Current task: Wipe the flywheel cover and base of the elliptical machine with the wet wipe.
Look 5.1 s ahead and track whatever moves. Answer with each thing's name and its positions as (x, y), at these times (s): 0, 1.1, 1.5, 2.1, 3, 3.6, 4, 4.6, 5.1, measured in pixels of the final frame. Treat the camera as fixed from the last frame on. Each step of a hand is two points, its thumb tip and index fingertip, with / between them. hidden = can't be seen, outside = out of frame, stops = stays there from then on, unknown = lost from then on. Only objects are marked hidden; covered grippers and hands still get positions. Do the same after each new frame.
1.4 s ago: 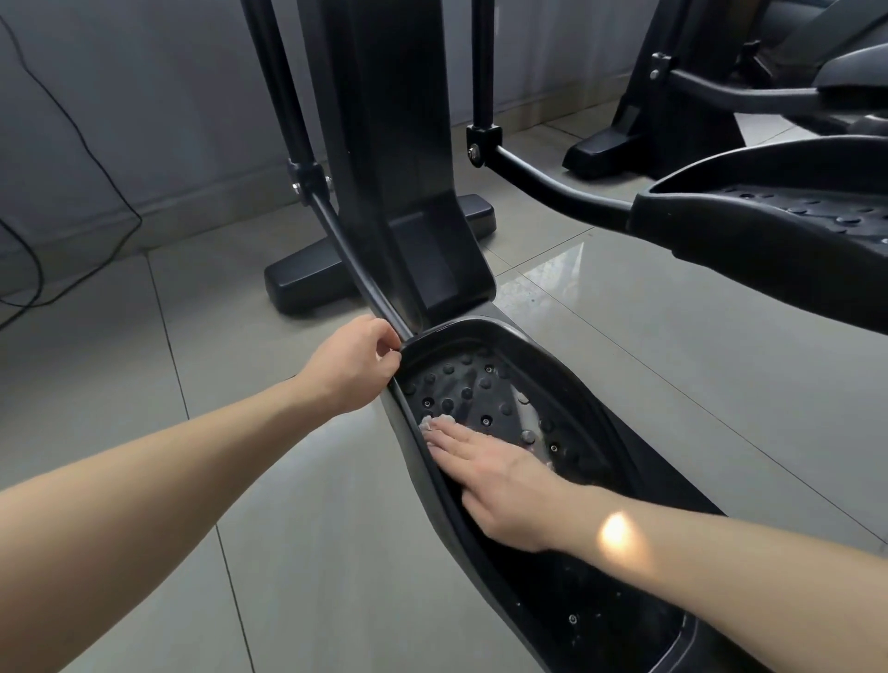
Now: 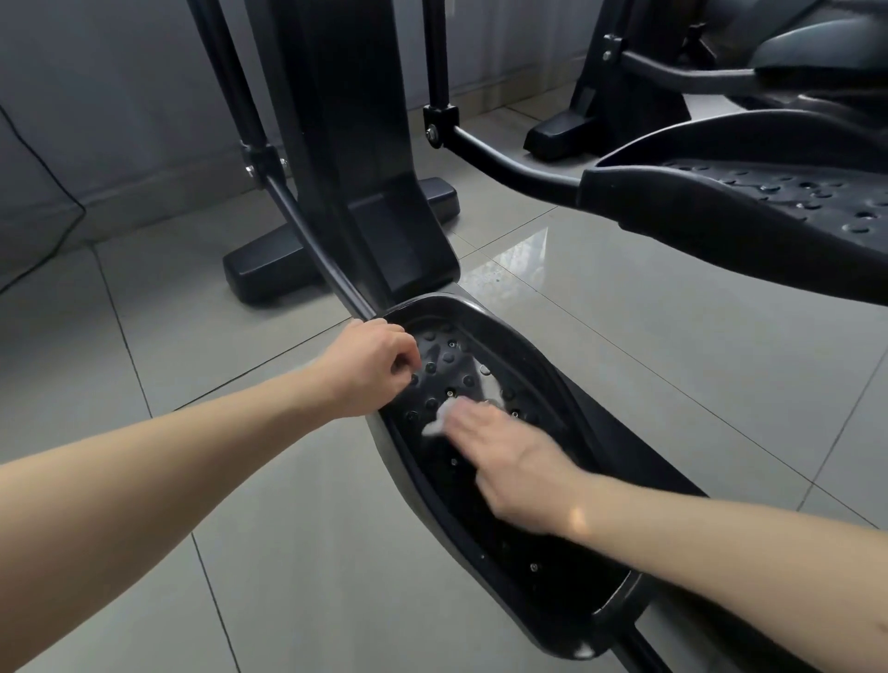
white wet wipe: (447, 415) (490, 427) (453, 468) (503, 426) (594, 542) (570, 594) (556, 553) (514, 474) (562, 454)
left hand: (407, 366)/(415, 371) (446, 394)/(452, 403) (448, 401)/(452, 411) (488, 413)/(489, 423) (511, 419)/(513, 429) (498, 414)/(498, 425) (488, 412)/(488, 424) (486, 405)/(483, 415) (478, 392)/(479, 402)
right hand: (494, 461)/(442, 423) (535, 475)/(498, 429) (504, 511)/(463, 462) (516, 476)/(511, 414) (621, 609)/(602, 537) (588, 659)/(584, 603) (565, 637)/(552, 549) (540, 547)/(521, 487) (560, 522)/(570, 464)

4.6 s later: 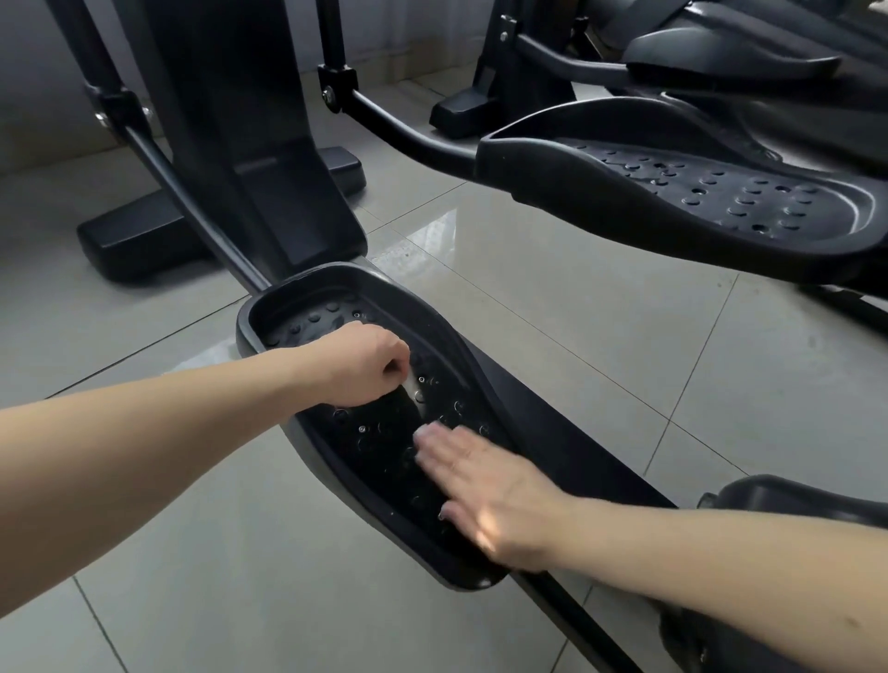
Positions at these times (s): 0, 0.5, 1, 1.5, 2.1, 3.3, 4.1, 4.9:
white wet wipe: (422, 434) (466, 412) (400, 306) (439, 337) (406, 304) (433, 317) (413, 309) (352, 253)
left hand: (393, 371)/(391, 381) (385, 359)/(387, 370) (365, 342)/(371, 351) (360, 339)/(364, 348) (359, 333)/(364, 341) (382, 339)/(385, 348) (373, 334)/(379, 343) (347, 303)/(355, 313)
right hand: (447, 497)/(429, 445) (464, 472)/(475, 420) (426, 337)/(410, 299) (455, 346)/(446, 339) (409, 314)/(410, 304) (428, 308)/(434, 315) (419, 318)/(422, 320) (352, 265)/(367, 266)

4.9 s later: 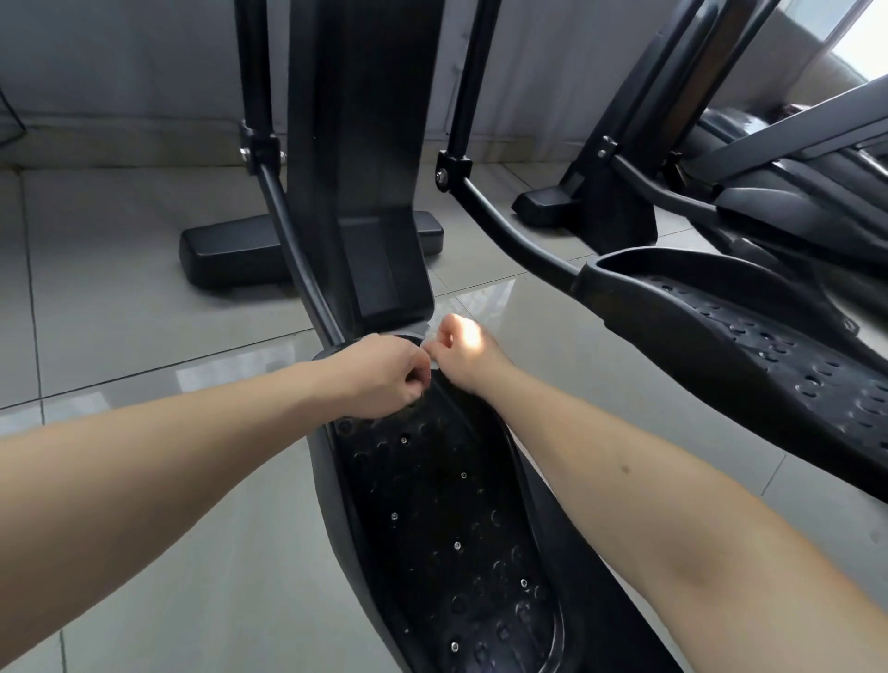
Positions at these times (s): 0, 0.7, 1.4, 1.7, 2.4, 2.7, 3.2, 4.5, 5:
white wet wipe: (431, 333) (635, 340) outside outside outside outside outside (616, 281) (623, 266)
left hand: (417, 384)/(421, 395) (614, 301)/(616, 303) outside outside outside outside (799, 148)/(798, 173) (629, 270)/(585, 271) (625, 273)/(584, 268)
right hand: (428, 343)/(443, 349) (651, 344)/(653, 333) outside outside outside outside outside (646, 312)/(605, 293) (645, 299)/(602, 286)

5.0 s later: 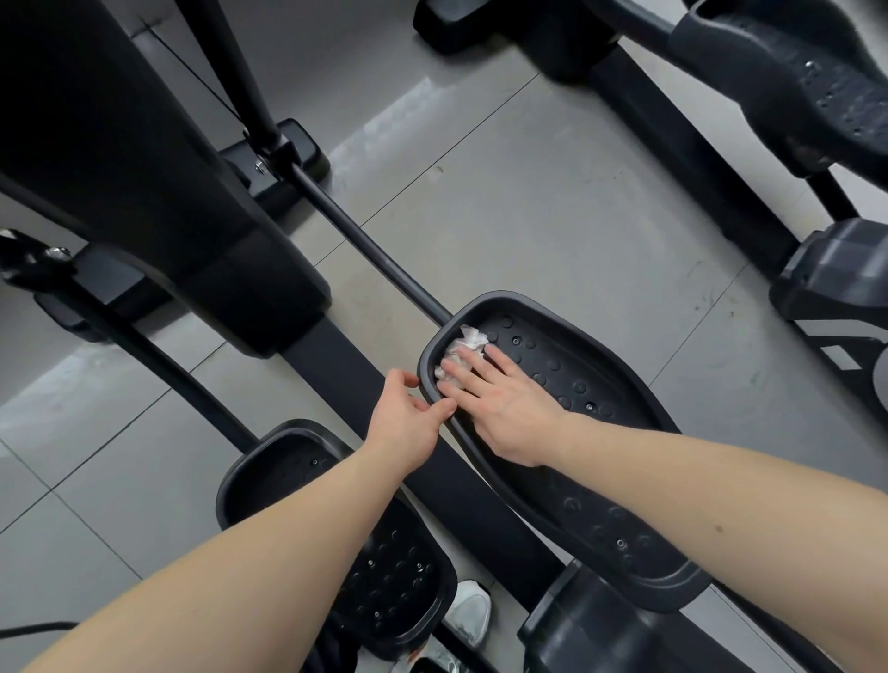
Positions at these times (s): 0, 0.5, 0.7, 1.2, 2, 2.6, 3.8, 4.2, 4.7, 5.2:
white wet wipe: (466, 348) (475, 329) (452, 361) (469, 412) (476, 392) (512, 433) (533, 348) (521, 373) (535, 405) (541, 476)
left hand: (452, 395)/(419, 379) (451, 396)/(418, 380) (454, 395)/(419, 379) (454, 396)/(419, 381) (428, 394)/(419, 379) (448, 401)/(451, 381) (458, 407)/(468, 392) (469, 414)/(478, 400) (478, 421)/(490, 408) (480, 429)/(496, 417)
right hand: (474, 412)/(446, 375) (469, 381)/(451, 338) (483, 405)/(441, 379) (477, 400)/(478, 415) (485, 393)/(490, 406) (526, 435)/(521, 446) (530, 391)/(550, 348) (531, 420)/(533, 369) (555, 454)/(554, 404) (588, 536)/(549, 496)

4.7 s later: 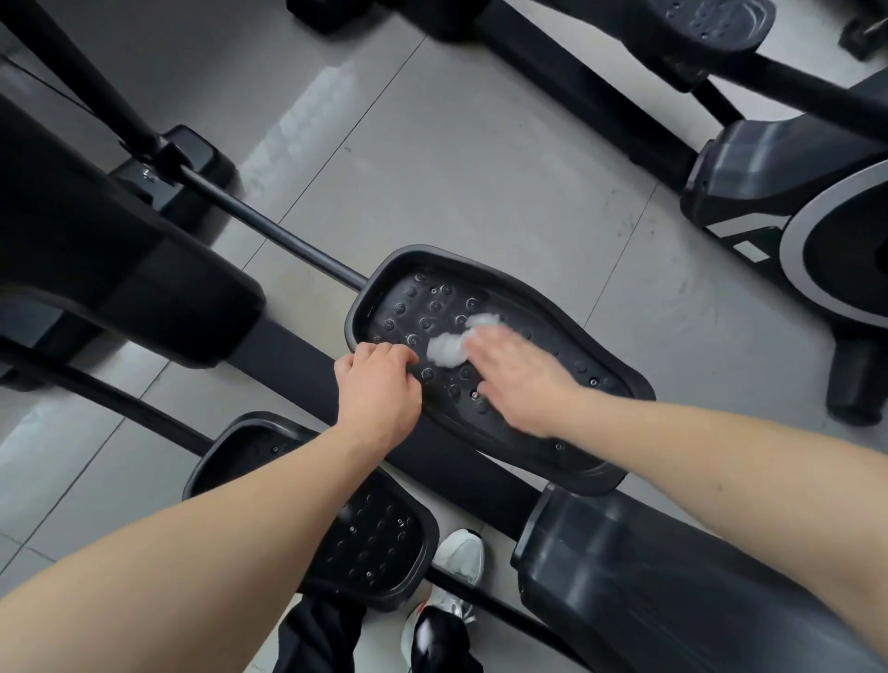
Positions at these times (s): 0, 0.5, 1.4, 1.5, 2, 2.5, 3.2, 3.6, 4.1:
white wet wipe: (457, 343) (476, 405) (514, 321) (521, 349) (518, 332) (555, 378) (547, 451) (509, 424) (519, 417)
left hand: (402, 367)/(414, 355) (405, 374)/(421, 361) (444, 377)/(454, 366) (447, 380)/(458, 369) (455, 387)/(465, 375) (459, 390)/(469, 378) (458, 400)/(470, 387) (472, 401)/(483, 389) (492, 400)/(502, 389)
right hand: (482, 382)/(474, 338) (524, 446)/(487, 422) (507, 376)/(520, 326) (515, 410)/(524, 360) (519, 381)/(530, 329) (566, 425)/(562, 388) (593, 475)/(575, 480) (533, 453)/(520, 457) (549, 456)/(527, 448)

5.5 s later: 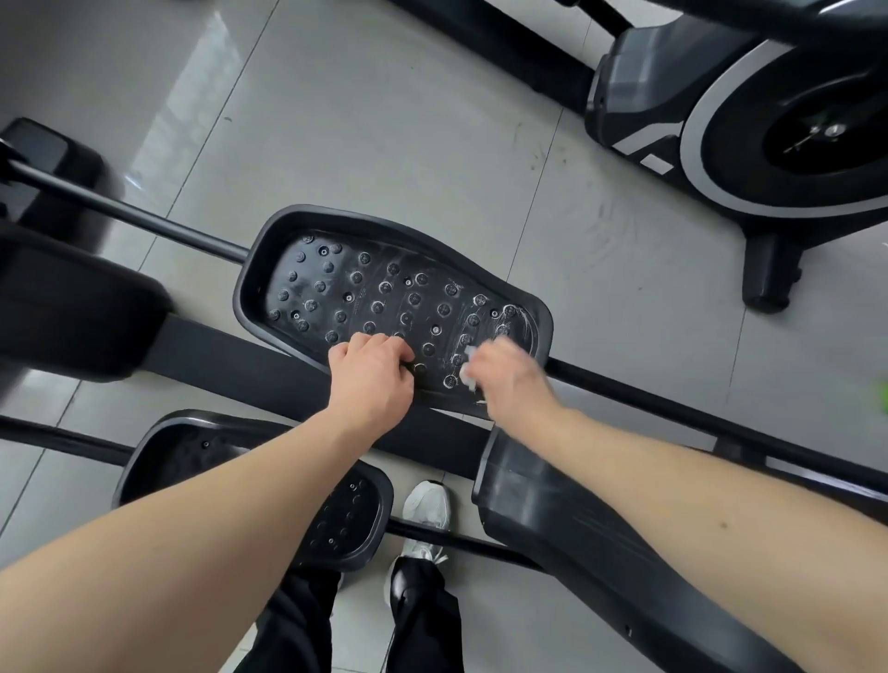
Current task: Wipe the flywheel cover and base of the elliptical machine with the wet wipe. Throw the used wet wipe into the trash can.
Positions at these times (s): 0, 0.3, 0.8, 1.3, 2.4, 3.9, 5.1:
white wet wipe: (470, 366) (464, 301) (479, 382) (461, 400) (522, 327) (633, 643) hidden
left hand: (396, 362)/(407, 352) (383, 357)/(396, 346) (381, 356)/(395, 346) (389, 362)/(403, 352) (433, 377)/(441, 371) outside/(579, 535) unknown
right hand: (495, 391)/(474, 393) (475, 312)/(468, 316) (510, 390)/(483, 396) (472, 394)/(464, 401) (539, 333)/(531, 338) (638, 594)/(652, 589) unknown

